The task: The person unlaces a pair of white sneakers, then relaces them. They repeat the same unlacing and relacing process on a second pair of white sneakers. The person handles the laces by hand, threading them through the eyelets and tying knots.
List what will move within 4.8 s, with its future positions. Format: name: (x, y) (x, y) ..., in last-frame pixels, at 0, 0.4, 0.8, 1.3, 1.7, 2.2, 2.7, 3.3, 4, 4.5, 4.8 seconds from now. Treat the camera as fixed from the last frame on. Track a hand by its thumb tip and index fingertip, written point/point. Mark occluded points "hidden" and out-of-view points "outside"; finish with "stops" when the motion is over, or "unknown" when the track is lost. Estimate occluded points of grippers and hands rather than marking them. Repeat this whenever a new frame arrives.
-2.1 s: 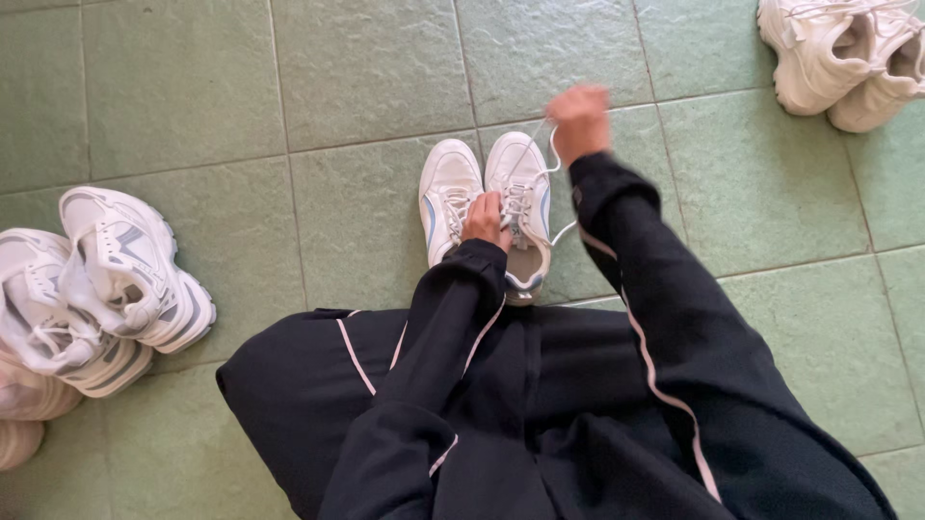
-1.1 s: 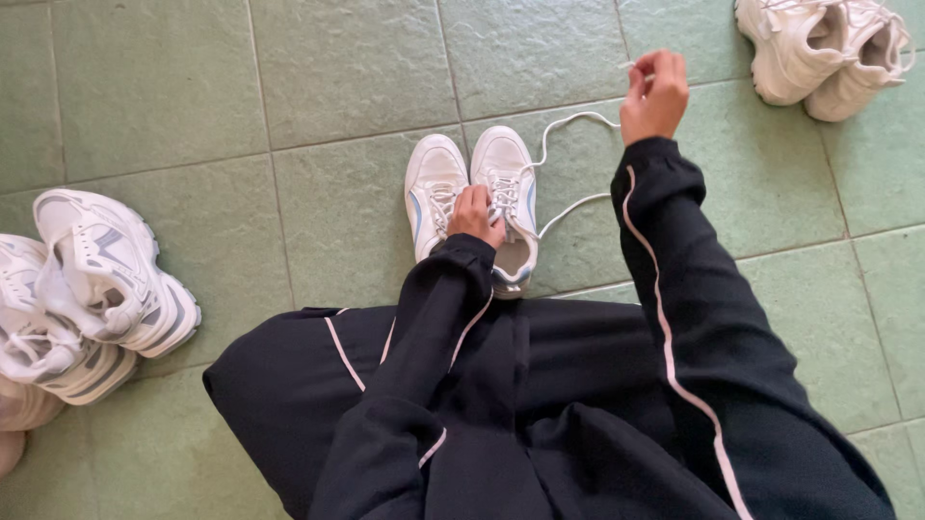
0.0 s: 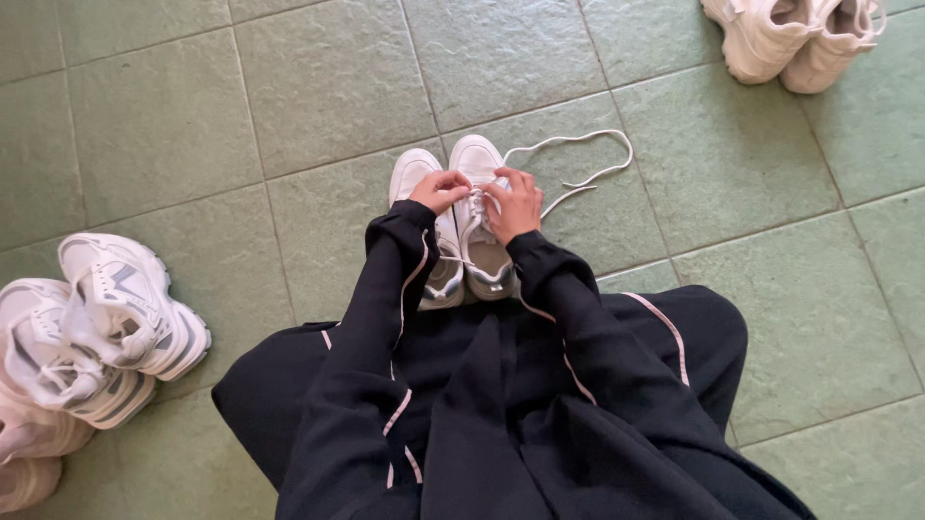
white shoelace: (546, 152) (531, 160) (503, 195) (487, 216) (485, 205) (513, 182) (474, 166) (483, 187) (489, 186) (502, 185) (493, 169)
left hand: (466, 195)/(468, 194) (479, 184)/(471, 188) (484, 224)/(483, 217) (484, 205)/(479, 203) (449, 183)/(438, 181) (508, 190)/(511, 200) (423, 82)/(421, 87) (477, 198)/(470, 179) (481, 188)/(478, 158) (508, 124)/(520, 117) (486, 194)/(482, 164)
right hand: (487, 202)/(482, 189) (462, 217)/(463, 210) (499, 200)/(492, 191) (466, 244)/(460, 228) (493, 204)/(489, 194) (538, 102)/(539, 107) (517, 160)/(532, 134) (508, 187)/(506, 188) (489, 163)/(491, 158) (480, 186)/(485, 172) (476, 143)/(479, 145)

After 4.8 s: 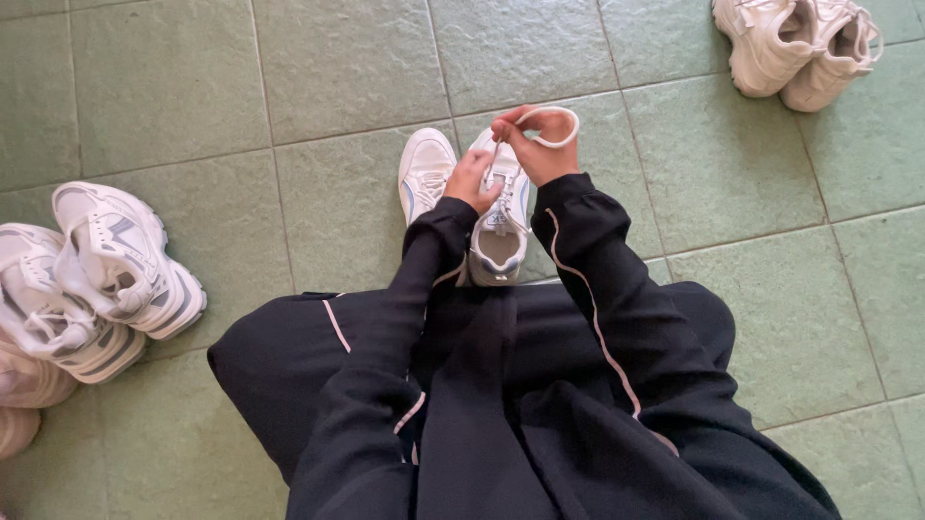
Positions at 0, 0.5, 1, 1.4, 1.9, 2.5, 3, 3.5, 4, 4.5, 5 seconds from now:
white shoelace: (510, 156) (509, 165) (514, 172) (548, 146) (526, 178) (513, 171) (516, 153) (512, 118) (510, 138) (492, 173) (505, 187)
left hand: (498, 182)/(497, 151) (510, 111)/(513, 116) (487, 209)/(476, 170) (497, 197)/(493, 187) (496, 182)/(482, 168) (507, 148)/(494, 148) (513, 164)/(516, 168) (519, 140)/(516, 119) (514, 115)/(516, 121) (495, 172)/(470, 146) (475, 215)/(469, 185)
right hand: (496, 128)/(499, 130) (503, 168)/(503, 158) (523, 143)/(517, 147) (622, 96)/(647, 72) (513, 183)/(510, 179) (516, 189)/(507, 172) (523, 132)/(522, 118) (527, 137)/(515, 129) (517, 147)/(513, 125) (503, 205)/(505, 197) (535, 167)/(538, 173)

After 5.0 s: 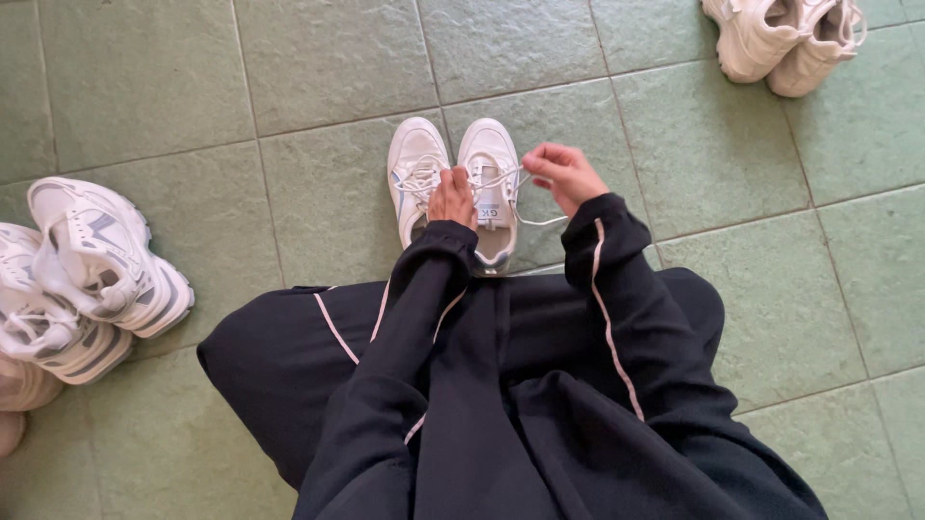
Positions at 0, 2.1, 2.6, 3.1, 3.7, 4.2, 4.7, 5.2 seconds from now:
white sneaker with blue trim: (490, 196) (496, 216) (496, 216) (496, 216) (496, 216) (496, 216) (496, 216) (488, 187)
white shoelace: (500, 179) (552, 77) (528, 40) outside (559, 26) (539, 121) (504, 209) hidden
left hand: (470, 209)/(463, 178) (578, 53)/(571, 89) (505, 59)/(511, 74) outside (512, 31)/(520, 50) (501, 114)/(513, 129) (477, 187)/(478, 192) (487, 247)/(485, 229)

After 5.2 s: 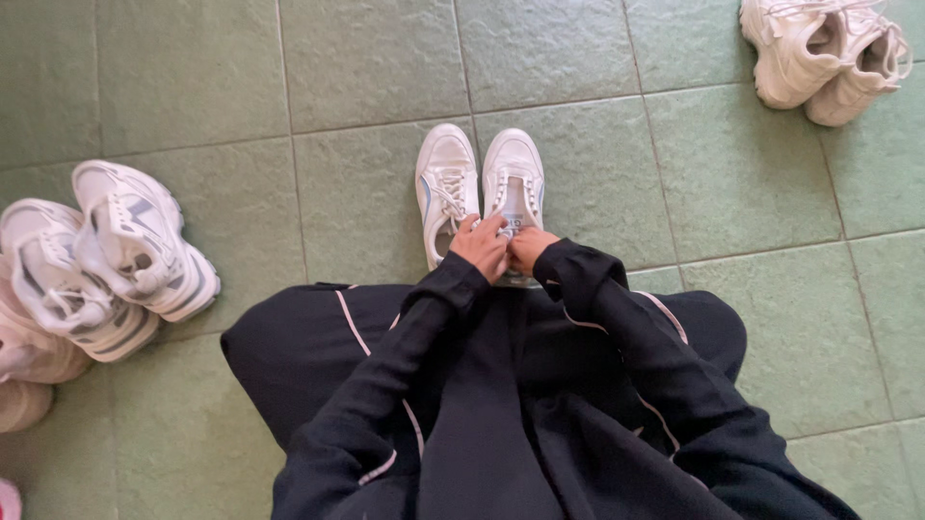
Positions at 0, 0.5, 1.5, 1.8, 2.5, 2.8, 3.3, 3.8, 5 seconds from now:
white sneaker with blue trim: (513, 202) (509, 203) (573, 191) stops
white sneaker with blue trim: (447, 196) (449, 195) (487, 196) stops
white shoelace: (452, 195) (452, 195) (489, 187) (495, 191) (493, 198) (487, 191) (491, 187) (496, 202) (491, 195)
left hand: (505, 256)/(504, 239) (452, 223)/(431, 183) (485, 209)/(478, 206) (424, 157)/(419, 160) (499, 199)/(503, 187) (490, 218)/(492, 198) (445, 172)/(441, 177) (414, 137)/(412, 154) (485, 219)/(474, 195)
right hand: (512, 259)/(519, 255) (507, 266)/(498, 218) (499, 194)/(504, 191) (563, 128)/(564, 132) (538, 136)/(529, 129) (505, 222)/(499, 209) (532, 194)/(538, 185) (649, 107)/(652, 138) (511, 187)/(502, 188)

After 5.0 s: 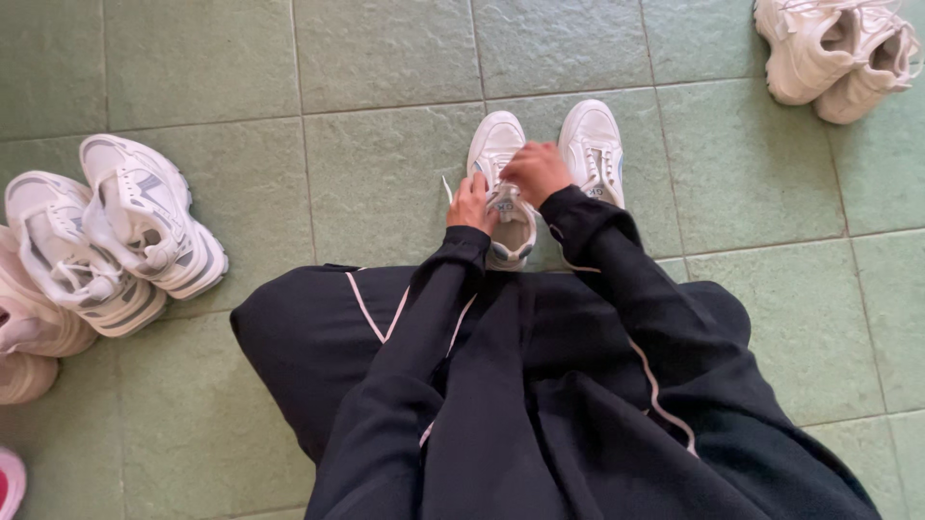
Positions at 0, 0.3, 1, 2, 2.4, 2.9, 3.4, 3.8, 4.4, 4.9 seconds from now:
white shoelace: (500, 185) (516, 174) (531, 177) (514, 188) (498, 170) (499, 177) (483, 165) (491, 178) (498, 186) (495, 186)
left hand: (492, 209)/(482, 184) (492, 208)/(481, 184) (501, 200)/(501, 175) (501, 169)/(506, 155) (454, 135)/(443, 110) (490, 135)/(488, 136) (401, 128)/(375, 118) (494, 211)/(489, 177) (488, 211)/(491, 195) (488, 209)/(488, 184)
right hand: (519, 178)/(510, 178) (568, 165)/(558, 135) (635, 136)/(631, 128) (512, 217)/(523, 198) (522, 214)/(531, 189) (523, 219)/(535, 184) (521, 215)/(525, 196) (509, 181)/(503, 178) (502, 183)/(492, 170) (502, 177)/(499, 173)

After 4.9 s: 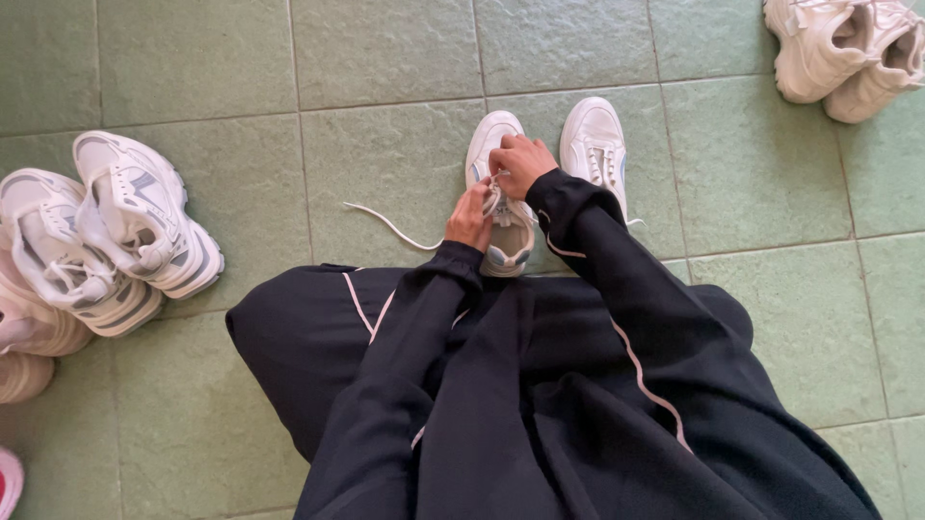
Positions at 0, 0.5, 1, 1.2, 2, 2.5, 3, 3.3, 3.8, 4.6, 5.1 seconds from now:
white shoelace: (496, 188) (504, 185) (505, 184) (506, 183) (501, 190) (520, 174) (524, 172) (567, 162) (554, 186) (557, 192) (559, 193)
left hand: (488, 210)/(488, 186) (488, 214)/(491, 182) (486, 216)/(489, 187) (488, 217)/(488, 186) (488, 218)/(482, 182) (488, 218)/(481, 182) (490, 217)/(487, 185) (499, 206)/(497, 178) (510, 172)/(505, 167) (509, 170)/(510, 170) (507, 167)/(502, 160)
right hand: (503, 179)/(500, 174) (506, 168)/(508, 163) (522, 152)/(519, 150) (531, 163)/(515, 148) (514, 174)/(500, 170) (600, 137)/(591, 113) (570, 122)/(566, 118) (745, 113)/(747, 110) (562, 189)/(575, 162) (517, 202)/(527, 204) (516, 208)/(539, 187)

